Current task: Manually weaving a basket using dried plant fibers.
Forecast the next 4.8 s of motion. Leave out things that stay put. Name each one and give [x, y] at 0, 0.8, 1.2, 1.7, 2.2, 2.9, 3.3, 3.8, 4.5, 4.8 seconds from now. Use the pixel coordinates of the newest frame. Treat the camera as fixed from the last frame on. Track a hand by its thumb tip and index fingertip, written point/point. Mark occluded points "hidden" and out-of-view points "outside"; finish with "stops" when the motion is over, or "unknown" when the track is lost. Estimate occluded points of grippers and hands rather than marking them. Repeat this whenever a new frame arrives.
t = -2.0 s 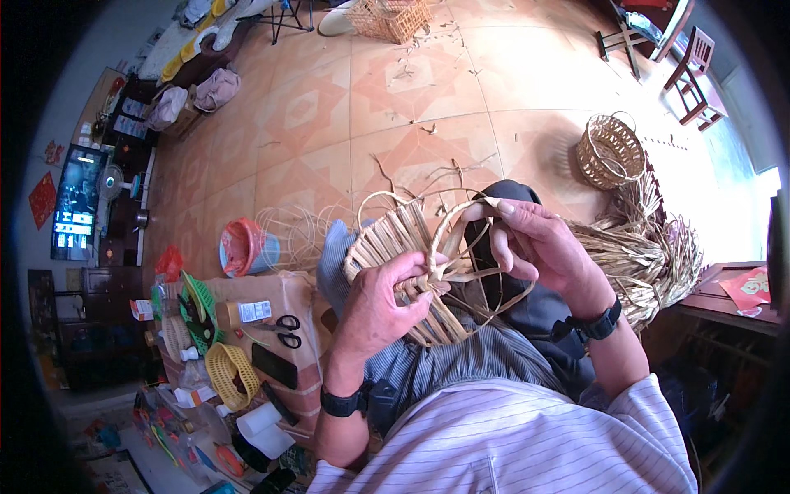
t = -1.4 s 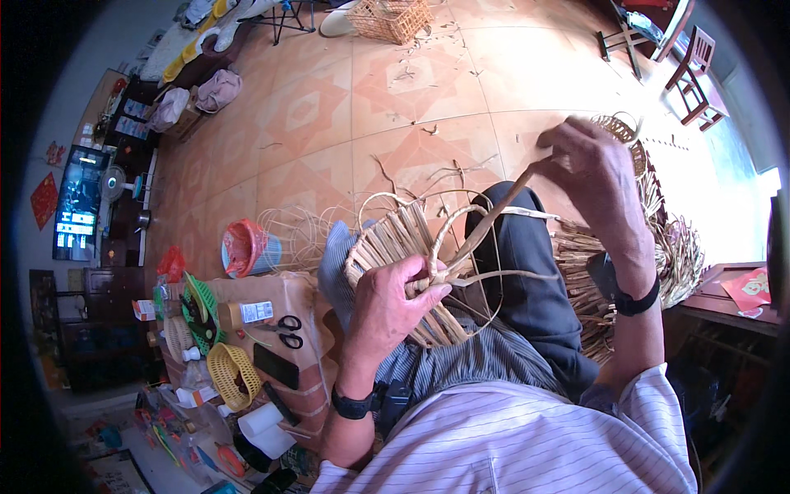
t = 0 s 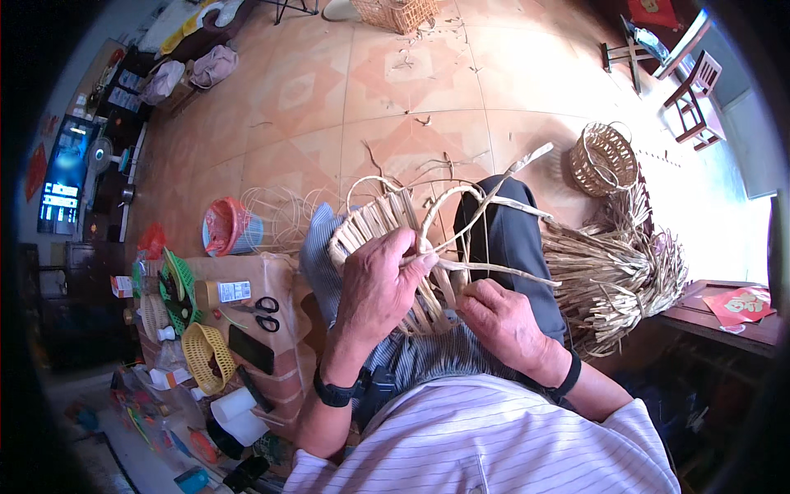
partly woven fiber basket with wire frame: [405, 257] [408, 256] [416, 250] [415, 250] [416, 250] [421, 251] [424, 254] [425, 254] [420, 255] [412, 251]
left hand: [433, 256]/[413, 253] [434, 265]/[423, 250] [431, 222]/[425, 217] [429, 216]/[423, 211] [429, 225]/[424, 218] [423, 223]/[421, 217] [425, 223]/[420, 218] [422, 224]/[418, 217] [419, 227]/[412, 212] [448, 329]/[455, 314]
right hand: [467, 319]/[462, 305] [466, 324]/[461, 313] [462, 325]/[464, 313] [472, 329]/[475, 321] [471, 352]/[480, 352] [513, 399]/[507, 386] [530, 399]/[520, 386] [492, 352]/[497, 347] [465, 345]/[462, 360] [476, 371]/[484, 363]

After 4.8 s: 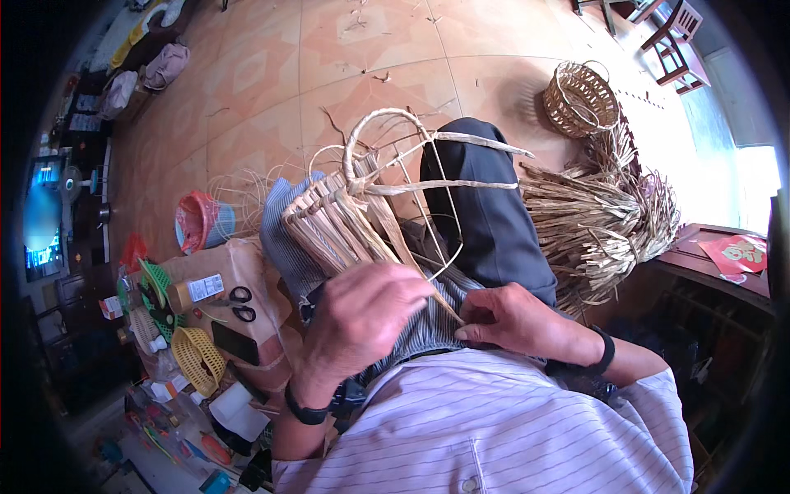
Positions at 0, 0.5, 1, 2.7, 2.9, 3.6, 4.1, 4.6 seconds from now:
left hand: [415, 299]/[419, 282] [435, 305]/[444, 292] [441, 309]/[440, 300] [360, 188]/[349, 178] [349, 180]/[350, 164] [358, 173]/[344, 164] [380, 211]/[362, 206] [382, 232]/[374, 232]
right hand: [457, 339]/[466, 328] [509, 360]/[504, 352] [534, 375]/[522, 373] [435, 245]/[435, 231] [362, 181]/[379, 151] [332, 152]/[336, 133] [387, 175]/[401, 156] [422, 241]/[433, 218]

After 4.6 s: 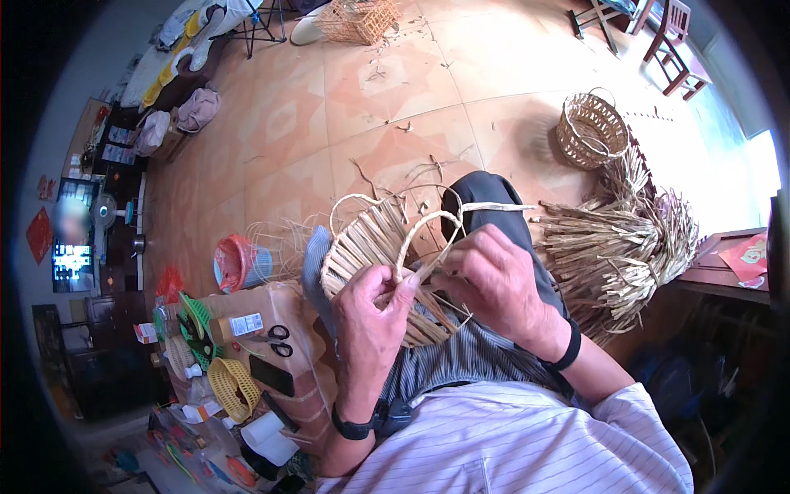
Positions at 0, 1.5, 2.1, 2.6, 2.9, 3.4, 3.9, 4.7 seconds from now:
partly woven fiber basket with wire frame: [395, 269] [406, 265] [416, 261] [415, 258] [390, 272] stops
single dried fiber strand: hidden hidden [525, 269] [515, 290] [552, 274] [471, 277] [470, 261] [481, 250]
left hand: [408, 279]/[401, 279] [374, 279]/[366, 264] [372, 281]/[368, 284] [375, 278]/[370, 281] [365, 286]/[364, 279] [401, 273]/[395, 274] [417, 283]/[402, 277] [418, 275]/[408, 274]
right hand: [442, 286]/[450, 266] [504, 264]/[510, 259] [610, 262]/[610, 263] [517, 296]/[518, 296] [545, 233]/[546, 237] [459, 292]/[450, 278] [454, 279]/[447, 262] [457, 307]/[449, 292]

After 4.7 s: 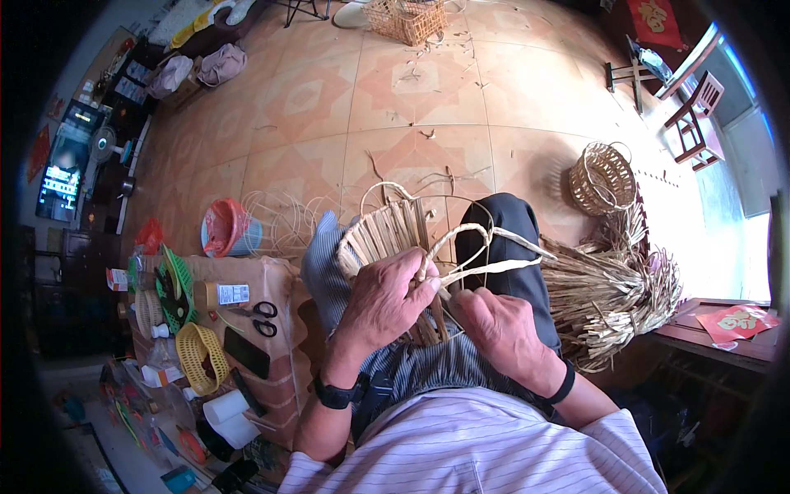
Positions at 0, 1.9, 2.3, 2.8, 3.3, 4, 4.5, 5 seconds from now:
single dried fiber strand: [491, 268] [489, 270] [490, 273] [491, 271] [498, 253] [484, 222] [481, 233] [480, 243]
left hand: [439, 279]/[426, 277] [435, 286]/[427, 281] [441, 287]/[432, 262] [437, 277]/[426, 254] [446, 285]/[437, 269] [439, 271]/[440, 261] [442, 291]/[439, 265] [439, 290]/[436, 273]
right hand: [464, 317]/[463, 301] [436, 310]/[450, 292] [445, 315]/[460, 305] [453, 314]/[464, 309] [484, 262]/[477, 260] [442, 311]/[461, 304] [461, 275]/[459, 299] [469, 284]/[451, 268]

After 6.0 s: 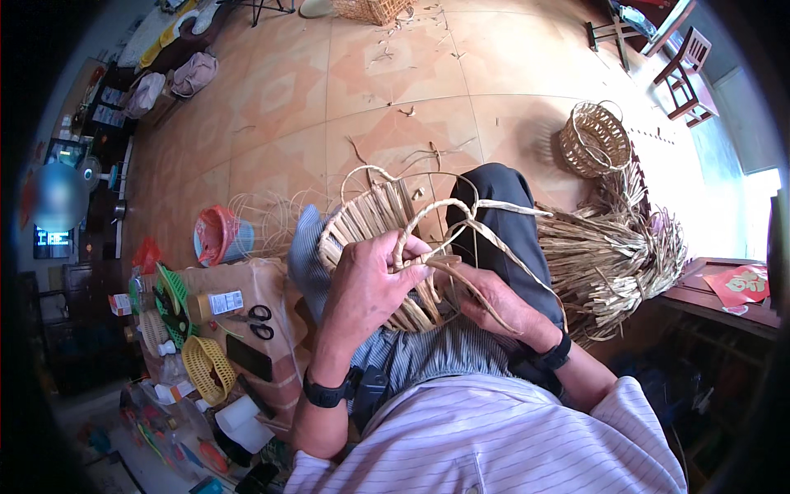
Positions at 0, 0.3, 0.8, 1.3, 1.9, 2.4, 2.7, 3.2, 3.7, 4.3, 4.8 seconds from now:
single dried fiber strand: [481, 230] [463, 199] [439, 225] [435, 229] [445, 211] [447, 203] [447, 203] [446, 196] [444, 200] [429, 200] [431, 206]
left hand: [425, 270]/[418, 255] [409, 241]/[403, 231] [407, 218]/[400, 208] [412, 217]/[401, 206] [405, 220]/[396, 207] [402, 219]/[395, 209] [402, 219]/[395, 210] [406, 218]/[397, 208] [407, 220]/[398, 209] [406, 213]/[401, 202] [412, 212]/[404, 203]
right hand: [451, 302]/[435, 273] [464, 297]/[448, 280] [467, 295]/[455, 277] [442, 307]/[433, 269] [464, 306]/[453, 283] [464, 304]/[451, 293] [464, 304]/[461, 292] [460, 299]/[459, 266] [446, 302]/[447, 291] [458, 304]/[456, 292] [469, 319]/[468, 313]

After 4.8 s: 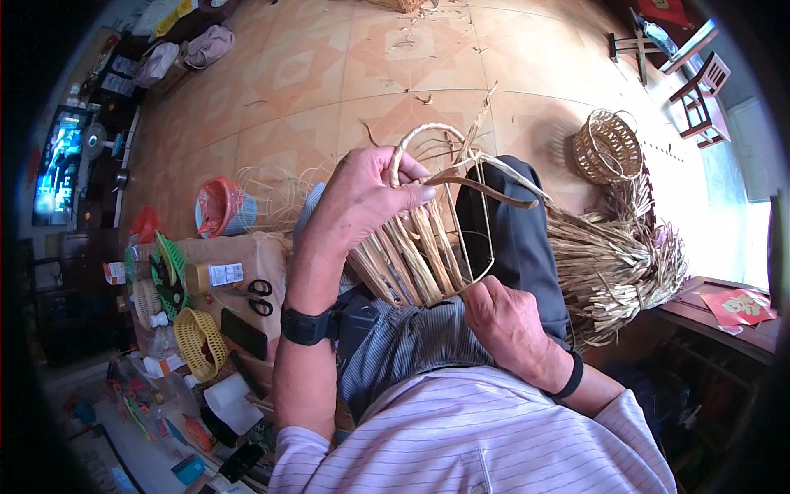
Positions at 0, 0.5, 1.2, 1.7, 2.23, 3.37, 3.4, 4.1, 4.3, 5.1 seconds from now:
single dried fiber strand: [448, 191] [449, 193] [452, 199] [451, 187] [462, 310] hidden hidden hidden hidden hidden
left hand: [432, 193]/[424, 185] [431, 193]/[424, 183] [428, 196]/[421, 185] [425, 197]/[417, 188] [427, 217]/[418, 203] [437, 228]/[413, 227] [438, 230]/[414, 228] [445, 229]/[433, 215] [439, 228]/[431, 213] [431, 255]/[428, 241]
right hand: [476, 309]/[476, 303] [475, 309]/[476, 303] [468, 312]/[460, 302] [463, 317]/[465, 310] [479, 363]/[497, 359] [434, 204]/[451, 213] [438, 207]/[456, 214] [440, 191]/[448, 175] [438, 193]/[451, 176] [459, 219]/[475, 188]

